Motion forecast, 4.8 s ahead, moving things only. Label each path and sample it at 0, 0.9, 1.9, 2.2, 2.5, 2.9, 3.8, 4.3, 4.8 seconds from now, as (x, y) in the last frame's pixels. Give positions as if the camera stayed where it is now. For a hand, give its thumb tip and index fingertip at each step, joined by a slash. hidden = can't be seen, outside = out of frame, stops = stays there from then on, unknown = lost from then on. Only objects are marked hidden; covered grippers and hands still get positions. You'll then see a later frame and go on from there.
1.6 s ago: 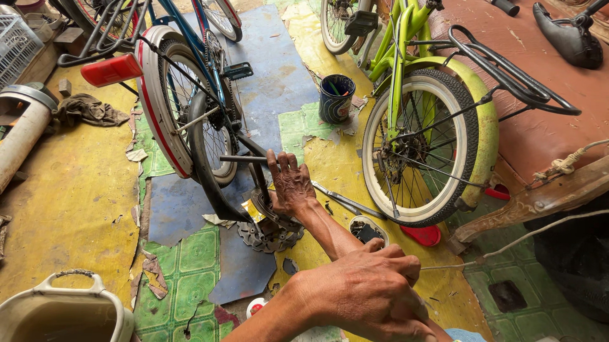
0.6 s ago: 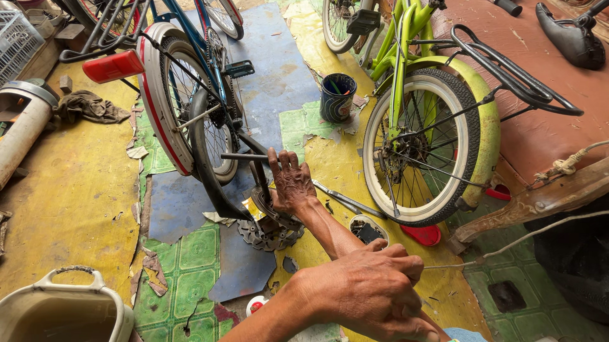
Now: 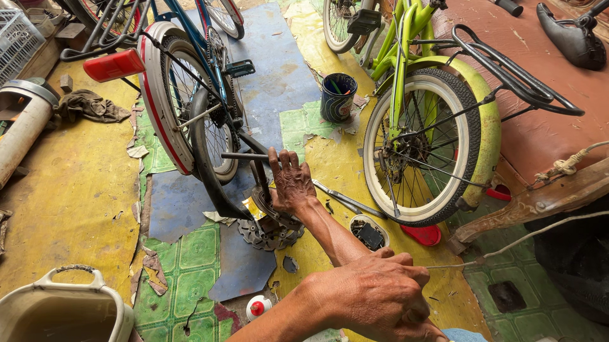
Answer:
left hand: outside/(401, 330) (263, 181)/(247, 158) (256, 186)/(244, 157) (256, 186)/(244, 156) (257, 188)/(245, 155) (257, 190)/(244, 155) stops

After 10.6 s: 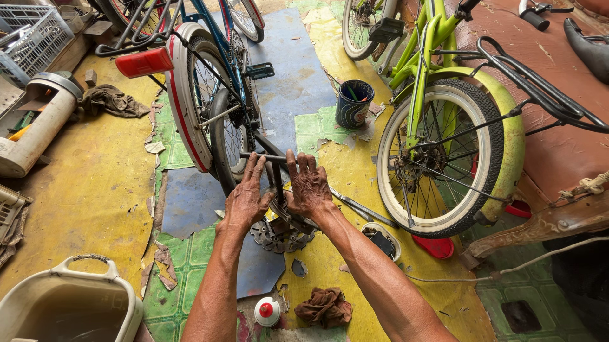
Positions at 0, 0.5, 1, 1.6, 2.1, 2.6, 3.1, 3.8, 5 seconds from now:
white squeeze bottle with red cap: (267, 311) (267, 311) (267, 311) (267, 311) (267, 311) (268, 309) (270, 272) (267, 256) (267, 271)
right hand: (291, 196)/(291, 151) (289, 197)/(291, 151) (290, 197)/(291, 151) (291, 196)/(292, 150) (298, 266)/(269, 253) (273, 334)/(262, 290) (266, 288)/(274, 267) (269, 250)/(268, 254) (264, 274)/(270, 268)

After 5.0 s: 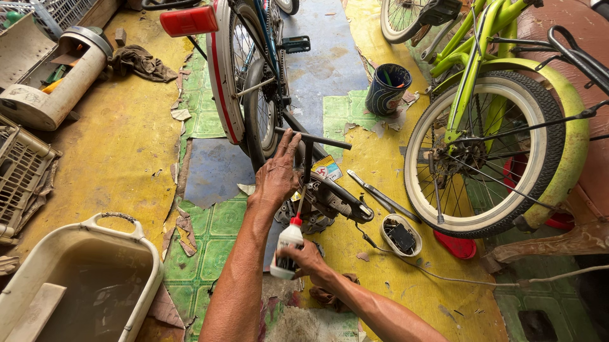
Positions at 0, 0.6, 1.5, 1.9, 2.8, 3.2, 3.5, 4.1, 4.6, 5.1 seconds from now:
white squeeze bottle with red cap: (287, 251) (276, 285) stops
left hand: (288, 176)/(297, 131) (292, 174)/(297, 132) (291, 161)/(292, 128) (292, 161)/(290, 128) (293, 167)/(291, 127) stops
right hand: (281, 253)/(285, 248) (271, 303)/(270, 273) (320, 144)/(332, 148) (315, 143)/(332, 149) (316, 143)/(333, 148) (316, 142)/(333, 147) (316, 142)/(333, 147) (319, 142)/(337, 151) (317, 142)/(334, 150) (313, 143)/(331, 146)

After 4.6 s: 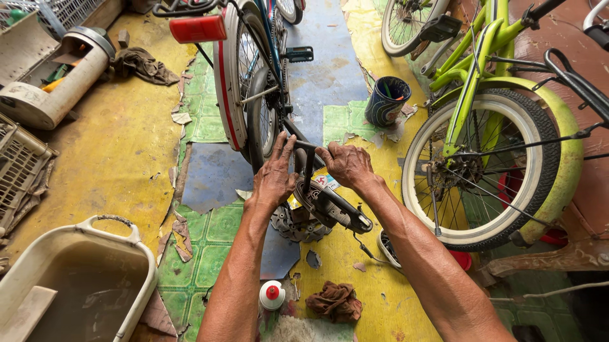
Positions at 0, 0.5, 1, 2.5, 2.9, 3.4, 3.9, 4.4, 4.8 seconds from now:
white squeeze bottle with red cap: (272, 294) (272, 294) (272, 294) (272, 294) (275, 290) (284, 254) (285, 243) (285, 244) (285, 259)
right hand: (317, 151)/(333, 159) (313, 152)/(331, 155) (312, 152)/(329, 155) (298, 316)/(273, 272) (271, 309)/(273, 280) (284, 252)/(286, 253) (288, 234)/(285, 242) (287, 236)/(285, 243) (280, 265)/(286, 258)

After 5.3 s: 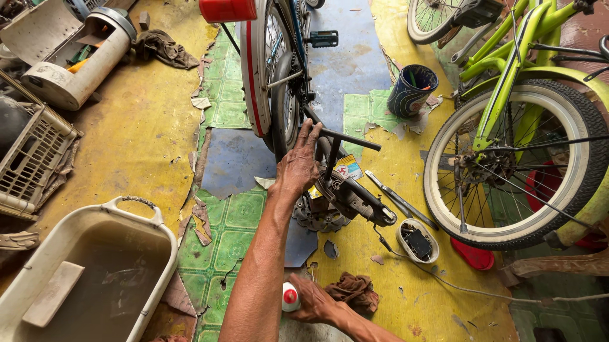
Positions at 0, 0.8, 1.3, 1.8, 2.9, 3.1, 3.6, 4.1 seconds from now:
right hand: (284, 318)/(284, 284) (337, 144)/(351, 142) (334, 141)/(351, 146) stops

